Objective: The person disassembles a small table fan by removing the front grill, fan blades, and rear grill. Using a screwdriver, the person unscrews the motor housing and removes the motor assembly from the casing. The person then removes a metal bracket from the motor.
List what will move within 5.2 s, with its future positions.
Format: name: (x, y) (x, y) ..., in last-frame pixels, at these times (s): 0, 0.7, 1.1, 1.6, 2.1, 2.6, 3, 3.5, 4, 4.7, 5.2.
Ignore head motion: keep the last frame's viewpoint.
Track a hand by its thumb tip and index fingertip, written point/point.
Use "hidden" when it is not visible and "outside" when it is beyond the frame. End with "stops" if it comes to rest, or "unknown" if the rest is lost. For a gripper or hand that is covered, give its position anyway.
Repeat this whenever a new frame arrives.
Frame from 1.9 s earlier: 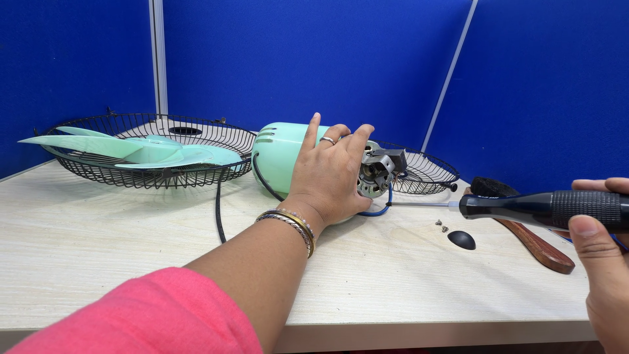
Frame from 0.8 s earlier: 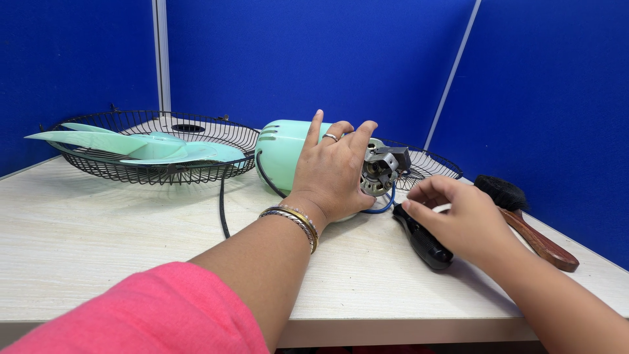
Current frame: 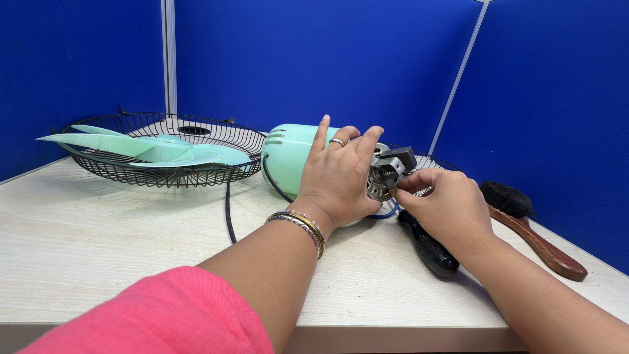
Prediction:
black-handled screwdriver: (425, 242) (425, 242) (425, 242) (425, 242) (456, 222) (541, 197) (522, 180) (480, 227) (448, 221) (524, 175) (510, 197)
long metal screw: (392, 193) (459, 220) (455, 231) (453, 234) (451, 238) (448, 244) (448, 244) (448, 244) (419, 258) (465, 229) (465, 229)
right hand: (395, 197)/(403, 196) (458, 225)/(467, 225) (457, 231)/(465, 232) (419, 235)/(448, 224) (476, 241)/(467, 223) (563, 205)/(544, 191) (574, 202)/(559, 179) (453, 278)/(458, 259) (426, 264)/(437, 261) (515, 209)/(519, 182) (521, 220)/(531, 197)

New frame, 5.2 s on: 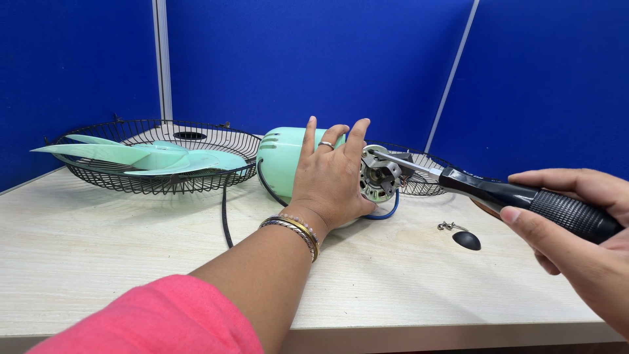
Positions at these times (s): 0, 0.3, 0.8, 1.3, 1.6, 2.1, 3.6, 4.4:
black-handled screwdriver: (499, 193) (487, 187) (488, 183) (490, 174) (486, 165) (484, 148) (484, 160) (485, 155)
right hand: (511, 215)/(521, 192) (497, 207)/(503, 186) (497, 201)/(502, 182) (499, 187)/(512, 166) (495, 173)/(542, 137) (486, 162)/(509, 113) (509, 168)/(531, 129) (522, 158)/(555, 123)

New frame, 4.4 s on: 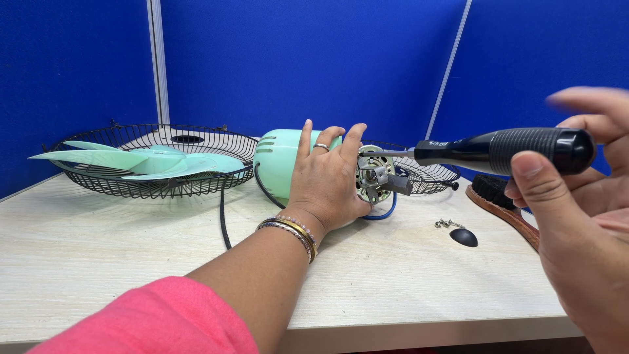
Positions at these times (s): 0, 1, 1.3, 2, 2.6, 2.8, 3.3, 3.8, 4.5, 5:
black-handled screwdriver: (482, 152) (481, 147) (480, 148) (486, 151) (485, 161) (489, 156) (488, 167) (490, 163) (490, 157) (490, 169)
right hand: (519, 154)/(551, 119) (527, 159)/(548, 110) (525, 151)/(543, 123) (533, 162)/(558, 127) (520, 172)/(563, 148) (538, 165)/(564, 131) (528, 173)/(573, 149) (541, 169)/(562, 141) (550, 175)/(584, 134) (547, 178)/(579, 150)

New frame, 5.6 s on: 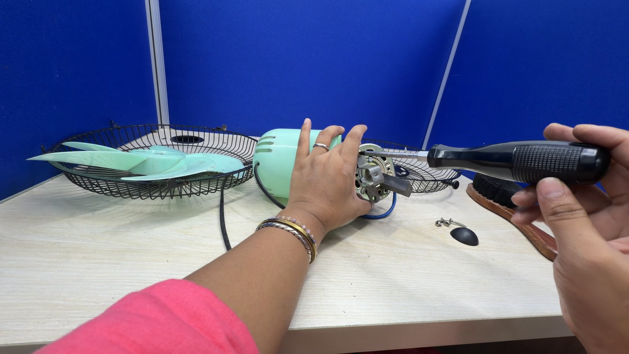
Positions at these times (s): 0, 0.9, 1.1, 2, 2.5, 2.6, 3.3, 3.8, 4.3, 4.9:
black-handled screwdriver: (492, 160) (491, 161) (490, 165) (486, 173) (490, 168) (489, 165) (452, 166) (456, 162) (458, 170) (464, 167)
right hand: (552, 173)/(569, 137) (544, 176)/(568, 137) (538, 172)/(561, 147) (528, 185)/(545, 148) (522, 185)/(566, 140) (522, 180)/(571, 136) (465, 189)/(497, 145) (486, 186)/(522, 137) (479, 184)/(521, 154) (488, 186)/(522, 144)

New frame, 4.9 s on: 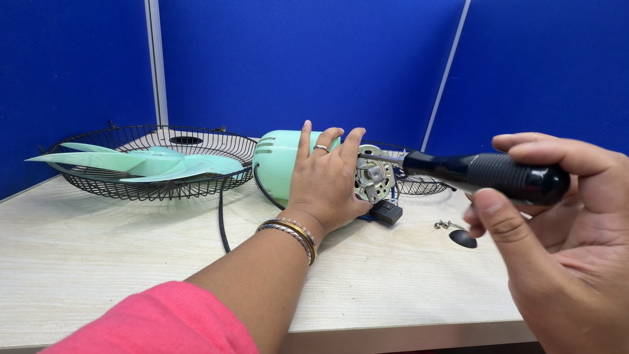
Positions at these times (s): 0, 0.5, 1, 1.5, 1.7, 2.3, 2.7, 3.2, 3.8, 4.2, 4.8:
black-handled screwdriver: (464, 170) (468, 171) (470, 183) (466, 186) (470, 187) (529, 182) (483, 215) (447, 236) (466, 240) (487, 244) (487, 244)
bent metal bracket: (374, 176) (374, 176) (374, 176) (374, 176) (374, 176) (374, 176) (374, 176) (374, 176) (407, 246) (398, 236) (398, 236)
left hand: (370, 209)/(364, 132) (371, 209)/(362, 130) (371, 210)/(363, 131) (374, 211)/(363, 131) (374, 211)/(364, 131) (372, 209)/(366, 132) (368, 208)/(367, 143) (366, 205)/(367, 139) (367, 207)/(367, 135) (366, 205)/(362, 131) (345, 170)/(345, 132)
right hand: (488, 189)/(522, 148) (492, 180)/(534, 153) (484, 192)/(522, 163) (498, 189)/(548, 154) (503, 193)/(555, 161) (598, 196)/(579, 204) (504, 223)/(540, 202) (457, 266)/(468, 244) (400, 264)/(391, 228) (395, 213)/(390, 170) (380, 219)/(371, 175)

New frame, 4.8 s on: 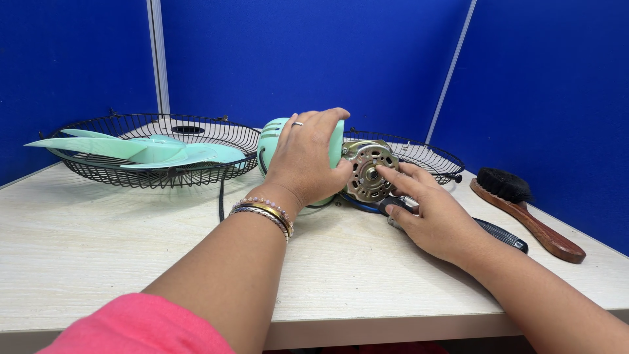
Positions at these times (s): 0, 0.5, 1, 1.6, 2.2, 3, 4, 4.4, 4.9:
metal fan motor: (371, 172) (373, 173) (374, 169) (395, 155) (406, 153) (407, 153) (384, 185) (367, 185) (341, 156)
mint green motor housing: (298, 157) (304, 159) (316, 156) (325, 153) (319, 158) (296, 149) stops
left hand: (347, 160)/(347, 121) (347, 165)/(327, 112) (338, 161)/(327, 125) (318, 143)/(316, 110) (321, 134)/(282, 108) (356, 190)/(372, 104) (367, 239)/(367, 145) (361, 237)/(354, 148) (355, 204)/(332, 125)
right hand: (381, 209)/(373, 165) (372, 200)/(398, 154) (353, 200)/(390, 144) (379, 175)/(422, 135) (392, 172)/(438, 130) (394, 190)/(447, 125) (369, 215)/(394, 151) (342, 218)/(373, 151) (413, 174)/(395, 169)

